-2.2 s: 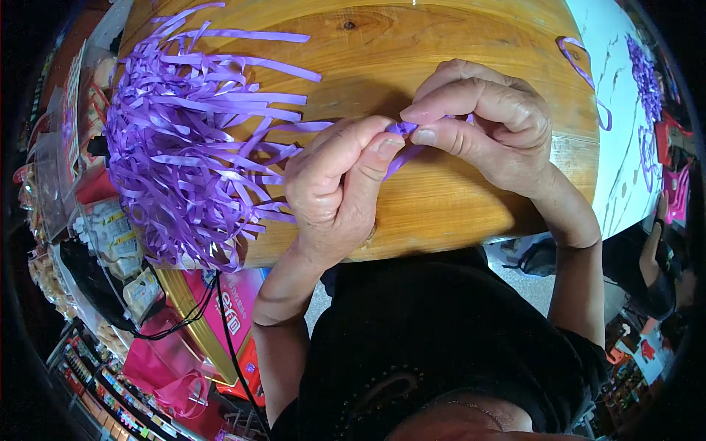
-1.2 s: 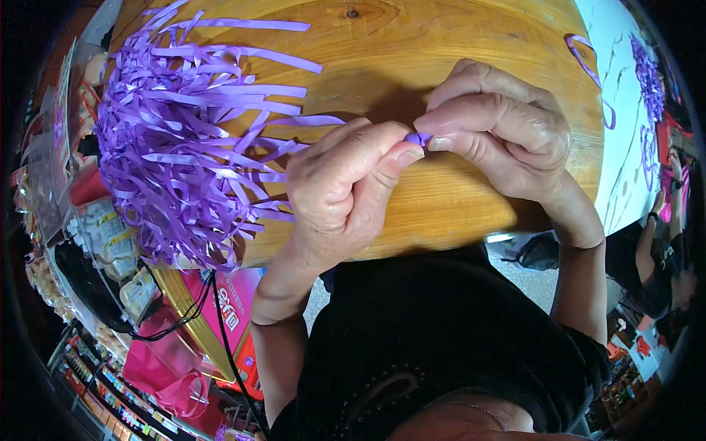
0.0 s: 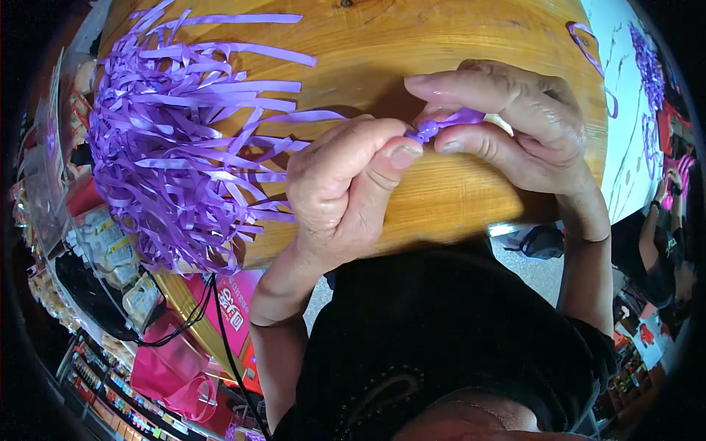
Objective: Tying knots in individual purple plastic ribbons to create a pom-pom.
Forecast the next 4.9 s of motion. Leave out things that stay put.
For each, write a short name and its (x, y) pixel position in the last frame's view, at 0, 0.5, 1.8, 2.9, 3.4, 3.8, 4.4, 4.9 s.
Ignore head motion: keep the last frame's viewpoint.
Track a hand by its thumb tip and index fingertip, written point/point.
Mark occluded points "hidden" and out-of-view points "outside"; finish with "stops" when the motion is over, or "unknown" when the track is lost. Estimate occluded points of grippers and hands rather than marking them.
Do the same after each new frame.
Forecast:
purple ribbon with clasp: (427, 130) (427, 133) (434, 148) (432, 141) (433, 149) (439, 161) (432, 150) (426, 118)
left hand: (416, 149)/(406, 132) (417, 149)/(409, 133) (428, 161)/(417, 135) (423, 150)/(415, 131) (432, 156)/(421, 143) (431, 173)/(422, 153) (432, 163)/(422, 148) (422, 134)/(410, 118)
right hand: (446, 154)/(420, 88) (450, 141)/(431, 99) (446, 173)/(430, 127) (446, 159)/(435, 120) (453, 161)/(441, 133) (449, 181)/(448, 146) (437, 147)/(440, 156) (446, 130)/(428, 110)

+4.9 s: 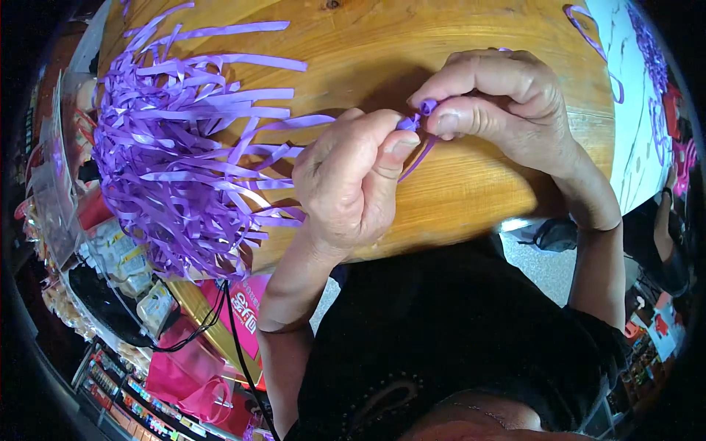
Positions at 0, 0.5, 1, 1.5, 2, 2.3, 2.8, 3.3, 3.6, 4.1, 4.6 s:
purple ribbon with clasp: (418, 117) (414, 118) (421, 159) (445, 241) (468, 254) (472, 254) (467, 251) (477, 221) (458, 229) (456, 220) (451, 212)
left hand: (415, 133)/(401, 118) (411, 136)/(403, 105) (423, 199)/(445, 158) (439, 245)/(437, 225) (458, 256)/(457, 235) (466, 256)/(453, 242) (449, 250)/(444, 237) (440, 239)/(435, 212) (441, 237)/(437, 217) (441, 227)/(440, 212) (446, 223)/(442, 205)
right hand: (440, 128)/(420, 108) (437, 101)/(403, 79) (459, 129)/(396, 64) (478, 246)/(480, 227) (479, 285)/(478, 261) (477, 278)/(477, 260) (477, 275)/(482, 257) (495, 240)/(485, 209) (489, 238)/(476, 220) (477, 227)/(473, 210) (473, 222)/(466, 205)

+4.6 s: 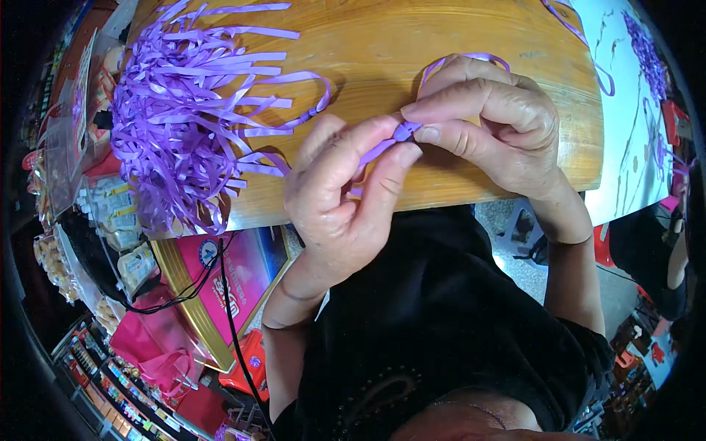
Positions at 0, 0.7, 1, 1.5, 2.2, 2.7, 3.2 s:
purple ribbon with clasp: (405, 131) (404, 125) (405, 129) (407, 137) (408, 141) (417, 149) (414, 144)
left hand: (404, 151)/(394, 122) (397, 142)/(386, 123) (404, 150)/(393, 125) (400, 153)/(391, 128) (400, 158)/(389, 135) (410, 161)/(399, 138) (414, 162)/(405, 132)
right hand: (428, 144)/(415, 117) (428, 136)/(415, 116) (425, 139)/(412, 114) (427, 149)/(419, 121) (428, 152)/(421, 128) (428, 166)/(425, 134) (424, 157)/(422, 134)

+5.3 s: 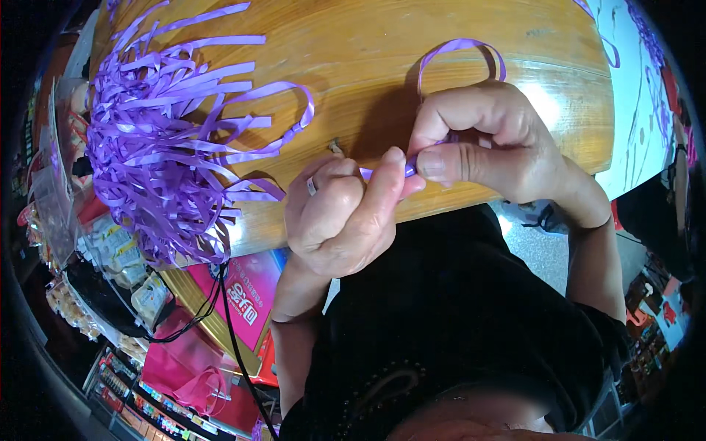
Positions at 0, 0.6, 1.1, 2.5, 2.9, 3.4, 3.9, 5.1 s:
purple ribbon with clasp: (410, 166) (368, 116) (393, 166) (399, 170) (388, 168) (390, 177) (385, 175) (402, 63)
left hand: (412, 166)/(400, 159) (361, 139)/(332, 122) (380, 189)/(364, 168) (391, 200)/(375, 179) (382, 192)/(362, 176) (384, 203)/(366, 183) (378, 192)/(361, 185) (311, 139)/(306, 123)
right hand: (424, 170)/(428, 170) (482, 55)/(459, 41) (416, 213)/(384, 168) (425, 192)/(405, 165) (418, 205)/(394, 169) (413, 209)/(394, 174) (417, 193)/(396, 160) (486, 22)/(441, 11)

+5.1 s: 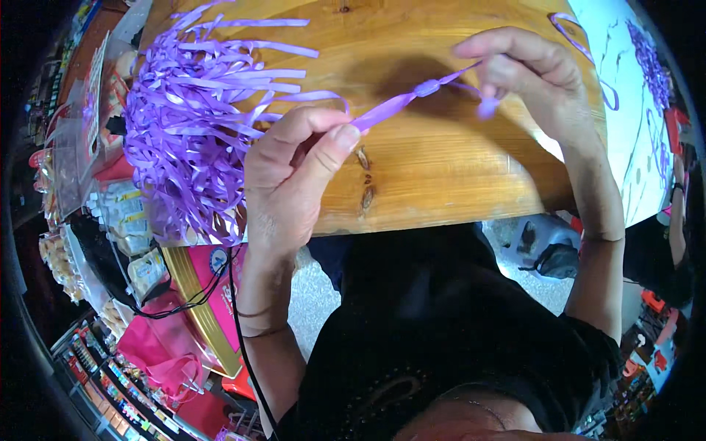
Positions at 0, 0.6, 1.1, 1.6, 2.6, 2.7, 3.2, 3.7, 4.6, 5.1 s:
purple ribbon with clasp: (426, 88) (446, 90) (458, 124) (594, 54) (588, 51) stops
purple ribbon strip: hidden hidden hidden hidden hidden hidden (154, 91) (97, 79) (337, 1) (371, 65)
left hand: (350, 134)/(349, 122) (311, 136)/(315, 130) (451, 187)/(478, 140) (400, 123)/(401, 83) (413, 166)/(417, 143) (413, 169)/(419, 145) (420, 179)/(415, 164) (415, 173)/(412, 157) (284, 42)/(296, 38) (298, 42)/(258, 9)
right hand: (489, 63)/(458, 54) (544, 55)/(536, 21) (462, 143)/(443, 128) unknown

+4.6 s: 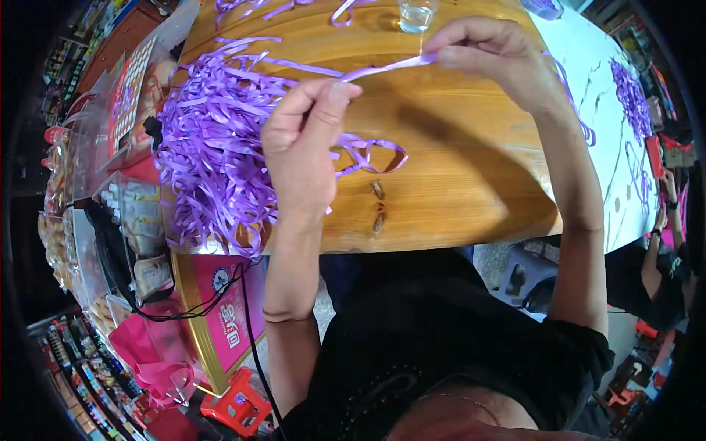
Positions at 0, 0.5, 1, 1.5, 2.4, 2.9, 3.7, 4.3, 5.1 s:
purple ribbon strip: (381, 68) (393, 116) (412, 106) (392, 114) (412, 99) (412, 101) (416, 114) stops
left hand: (344, 92)/(351, 90) (345, 92)/(323, 61) (412, 111)/(409, 109) (410, 115)/(408, 111) (408, 108)/(404, 97) (419, 113)/(412, 106) (415, 118)/(414, 111) (419, 116)/(413, 110) (411, 116)/(414, 105)
right hand: (445, 60)/(430, 53) (427, 106)/(416, 99) (444, 96)/(440, 83) (435, 124)/(420, 101) (430, 114)/(414, 96) (427, 111)/(422, 97) (441, 113)/(432, 99) (437, 109)/(442, 98) (434, 113)/(423, 113)

